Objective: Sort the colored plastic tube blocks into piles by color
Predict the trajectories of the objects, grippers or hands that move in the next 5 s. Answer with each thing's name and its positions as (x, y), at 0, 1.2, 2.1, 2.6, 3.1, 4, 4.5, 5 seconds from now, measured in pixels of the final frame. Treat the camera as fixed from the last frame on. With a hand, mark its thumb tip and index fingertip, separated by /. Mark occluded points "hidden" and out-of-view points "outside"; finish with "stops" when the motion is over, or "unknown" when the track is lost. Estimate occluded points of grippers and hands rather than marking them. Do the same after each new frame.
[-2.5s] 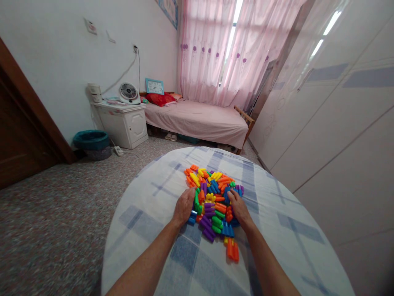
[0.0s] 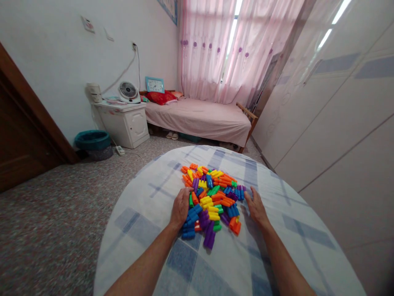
pile of colored plastic tube blocks: (209, 201) (208, 201) (206, 203) (208, 211) (209, 209) (208, 205) (215, 204) (212, 212)
left hand: (187, 190)/(195, 191) (189, 189)/(195, 189) (189, 190)/(192, 186) (188, 189)/(193, 187) (185, 188)/(187, 186) (201, 167)/(201, 166) (221, 191)/(226, 186) (215, 165)/(215, 169)
right hand: (246, 192)/(248, 187) (219, 169)/(219, 168) (217, 207)/(214, 196) (240, 205)/(237, 197) (254, 208)/(244, 204) (253, 206)/(246, 207) (249, 207)/(243, 207) (250, 206)/(243, 206)

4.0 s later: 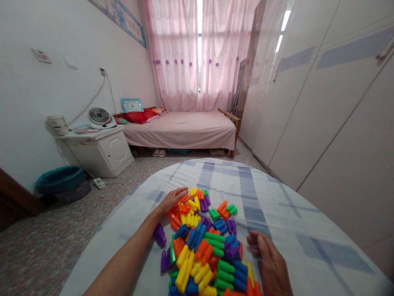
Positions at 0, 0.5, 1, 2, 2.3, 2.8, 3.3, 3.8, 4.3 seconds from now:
pile of colored plastic tube blocks: (203, 243) (209, 251) (210, 252) (215, 264) (208, 264) (215, 253) (211, 247) (210, 241) (205, 237)
left hand: (186, 192)/(189, 189) (212, 233)/(218, 220) (203, 186)/(205, 189) outside/(210, 292) outside (210, 285)/(209, 245) outside outside outside/(259, 277)
right hand: (258, 236)/(250, 235) (254, 238)/(247, 235) (254, 237)/(246, 235) (252, 238)/(244, 234) (252, 238)/(244, 234) (256, 236)/(248, 231) (258, 236)/(249, 231) (267, 234)/(258, 228) (278, 232)/(268, 225)

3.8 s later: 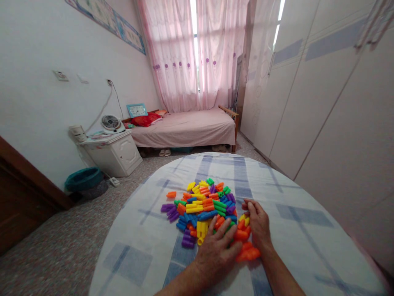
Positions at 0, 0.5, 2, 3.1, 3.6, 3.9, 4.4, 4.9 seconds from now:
orange tube block: hidden hidden (245, 240) hidden (230, 237) (233, 239) stops
left hand: (240, 256)/(242, 247) (234, 248)/(239, 228) (174, 194)/(181, 193) (168, 192)/(179, 191) (174, 194)/(183, 195) stops
right hand: (249, 203)/(245, 201) (257, 201)/(253, 199) (248, 207)/(248, 203) unknown

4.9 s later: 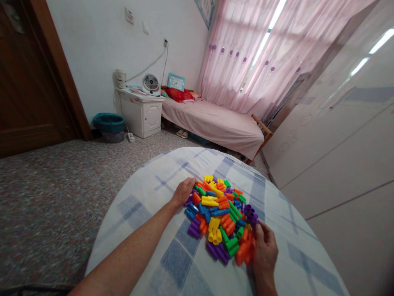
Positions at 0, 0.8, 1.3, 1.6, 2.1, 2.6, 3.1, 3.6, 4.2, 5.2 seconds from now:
purple tube block: (251, 215) (262, 223) (244, 211) (246, 211) (258, 214) (238, 211) (218, 187) hidden hidden hidden
blue tube block: hidden (248, 220) (250, 222) (252, 223) (262, 226) (245, 222) (256, 220) (246, 218) hidden hidden
left hand: (195, 179)/(200, 184) (195, 180)/(199, 184) (195, 180)/(200, 184) (195, 180)/(200, 184) (194, 179)/(199, 181) (232, 211)/(235, 194) (215, 192)/(219, 183) (219, 204)/(225, 201) (217, 207)/(221, 206) (218, 206)/(221, 206)
right hand: (257, 224)/(256, 222) (267, 227)/(259, 224) (253, 222)/(250, 214) (246, 221)/(252, 214) (267, 224)/(260, 222) (252, 218)/(244, 213) (264, 220)/(257, 214) (243, 223)/(242, 215) (241, 222)/(238, 213) (246, 221)/(244, 214)

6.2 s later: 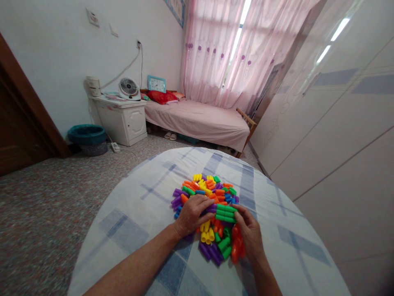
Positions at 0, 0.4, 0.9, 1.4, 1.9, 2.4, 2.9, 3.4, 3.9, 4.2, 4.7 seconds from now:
green tube block: (225, 214) (238, 212) (233, 216) (233, 217) (233, 216) (233, 217) (233, 216) (232, 217) (234, 217) (249, 220) (249, 220)
left hand: (214, 215)/(216, 202) (209, 208)/(212, 199) (209, 208)/(212, 200) (209, 208)/(212, 200) (209, 208)/(211, 200) (209, 208)/(212, 200) (209, 208)/(212, 200) (210, 205)/(213, 202) (174, 202)/(177, 195) stops
right hand: (235, 212)/(232, 207) (245, 213)/(240, 208) (241, 214)/(236, 211) (241, 214)/(236, 211) (241, 214)/(236, 211) (242, 215)/(236, 211) (241, 214)/(236, 211) (241, 214)/(236, 211) (248, 213)/(240, 210) (260, 208)/(250, 204) (256, 250)/(248, 240)

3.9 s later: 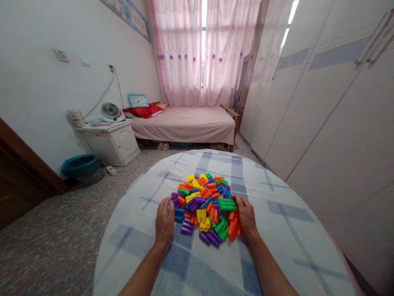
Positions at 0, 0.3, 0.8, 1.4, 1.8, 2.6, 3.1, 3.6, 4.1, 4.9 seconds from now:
green tube block: (227, 204) (240, 202) stops
orange tube block: (235, 229) (235, 229) (235, 229) (234, 229) (233, 231) (235, 231) (229, 238) (256, 231) (280, 224) (280, 224)
left hand: (172, 205)/(174, 198) (172, 204)/(176, 199) (170, 204)/(173, 201) (172, 205)/(175, 203) (173, 205)/(177, 203) (212, 240)/(221, 232) (221, 249)/(224, 231) (177, 210)/(179, 201) (177, 207)/(179, 202) (179, 208)/(181, 202)
right hand: (237, 197)/(231, 197) (246, 190)/(239, 189) (248, 226)/(242, 220) (238, 232)/(234, 219) (231, 235)/(234, 219) (241, 234)/(236, 224) (236, 231)/(231, 228) unknown

